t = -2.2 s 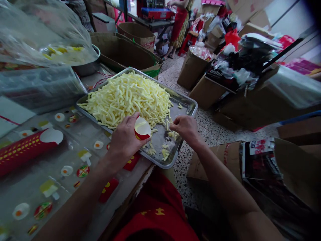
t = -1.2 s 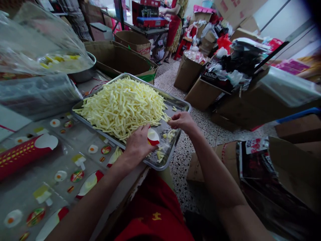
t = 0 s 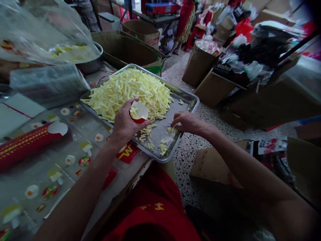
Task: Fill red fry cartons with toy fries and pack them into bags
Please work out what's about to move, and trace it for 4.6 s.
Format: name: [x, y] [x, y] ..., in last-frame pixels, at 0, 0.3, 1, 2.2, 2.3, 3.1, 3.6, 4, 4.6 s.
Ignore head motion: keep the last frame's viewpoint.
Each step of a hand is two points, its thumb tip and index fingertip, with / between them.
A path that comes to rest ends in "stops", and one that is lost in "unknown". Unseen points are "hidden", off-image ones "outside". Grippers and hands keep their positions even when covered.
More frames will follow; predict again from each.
red fry carton: [138, 113] [126, 120] [116, 122] [82, 178] [53, 217] outside outside outside hidden
long stack of nested red fry cartons: [29, 143] [29, 143] [29, 143] [29, 143] [29, 143] [29, 143] [29, 143] [26, 148] [12, 155]
left hand: [150, 121]/[140, 100] [138, 126]/[126, 106] [128, 128]/[115, 107] [102, 177]/[57, 165] [82, 217]/[22, 207] outside outside [51, 144]/[38, 130] [83, 140]/[73, 122]
right hand: [179, 126]/[173, 127] [166, 124]/[164, 124] [164, 123]/[163, 122] [82, 191]/[80, 189] [51, 226]/[54, 226] outside [9, 226]/[8, 221] [44, 132]/[57, 135] [90, 139]/[91, 139]

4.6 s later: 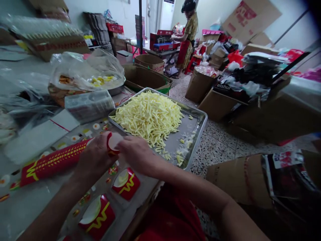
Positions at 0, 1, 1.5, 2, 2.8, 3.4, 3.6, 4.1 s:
red fry carton: [114, 144] [145, 134] [150, 139] [173, 138] [160, 131] [160, 137] [158, 138] [167, 132]
long stack of nested red fry cartons: [58, 161] [66, 158] stops
left hand: [114, 150]/[108, 134] [146, 143]/[140, 116] [152, 147]/[149, 124] [173, 146]/[172, 128] [164, 139]/[161, 118] [162, 145]/[161, 124] [160, 146]/[158, 125] [171, 139]/[170, 124]
right hand: [123, 148]/[122, 148] [181, 145]/[176, 143] [183, 139]/[181, 140] [180, 135]/[177, 136] [179, 143]/[172, 140] [179, 145]/[176, 146] [179, 145]/[176, 144] [172, 137]/[168, 138]

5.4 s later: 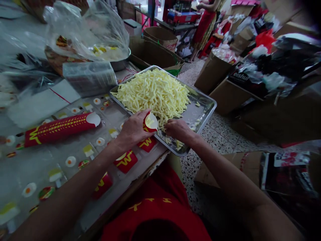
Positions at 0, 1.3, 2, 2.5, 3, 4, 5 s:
red fry carton: [150, 123] outside outside outside hidden hidden hidden
red fry carton: hidden hidden hidden hidden [103, 108] [151, 124] [152, 106]
long stack of nested red fry cartons: [62, 129] [62, 129] [62, 129] [65, 129] [59, 126] [70, 125] [70, 125]
left hand: [153, 132]/[151, 110] outside outside [82, 133]/[74, 115] [107, 125]/[99, 101] [154, 131]/[152, 106] [157, 114]/[152, 91]
right hand: [168, 131]/[167, 132] outside outside [85, 122]/[91, 127] [106, 117]/[107, 117] [180, 126]/[177, 124] [167, 104]/[161, 101]

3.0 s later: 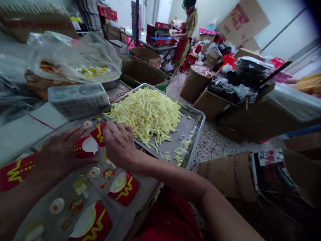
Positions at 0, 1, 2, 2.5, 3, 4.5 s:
red fry carton: [100, 135] [152, 145] [151, 127] [138, 134] [152, 143] [134, 137]
long stack of nested red fry cartons: [45, 162] [57, 160] stops
left hand: [104, 152]/[96, 127] [156, 151]/[152, 127] [157, 134]/[150, 112] [148, 144]/[139, 118] [157, 151]/[154, 126] [145, 144]/[134, 124]
right hand: [104, 144]/[105, 143] [178, 141]/[175, 139] [167, 125]/[161, 122] [166, 141]/[166, 144] [176, 144]/[179, 144] [167, 146]/[165, 146]

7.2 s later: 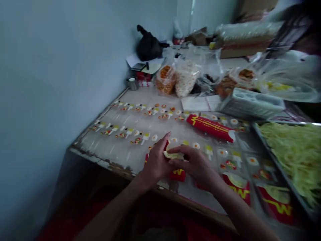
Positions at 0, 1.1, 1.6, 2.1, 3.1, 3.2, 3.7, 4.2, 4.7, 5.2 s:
red fry carton: hidden hidden hidden [258, 135] [308, 178] outside outside [301, 171] [305, 177] [312, 193]
long stack of nested red fry cartons: [211, 128] [211, 128] [206, 121] [210, 121] [210, 124] stops
right hand: [172, 160]/[168, 154] [219, 130]/[216, 132] [233, 130]/[231, 135] [262, 142]/[256, 143] outside outside outside outside outside outside

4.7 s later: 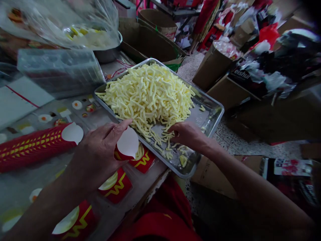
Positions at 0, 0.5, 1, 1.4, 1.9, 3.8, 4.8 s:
red fry carton: [126, 145] [139, 148] [152, 145] [164, 126] [152, 122] [171, 118] [162, 135]
left hand: [126, 149]/[131, 120] [137, 154]/[146, 127] [152, 154]/[153, 127] [172, 134]/[172, 111] [163, 130]/[158, 103] [177, 124]/[173, 98] [167, 148]/[163, 117]
right hand: [173, 139]/[167, 132] [170, 138]/[167, 134] [176, 139]/[174, 136] [173, 124]/[165, 127] [163, 118]/[155, 111] [177, 122]/[171, 125] [179, 133]/[177, 132]

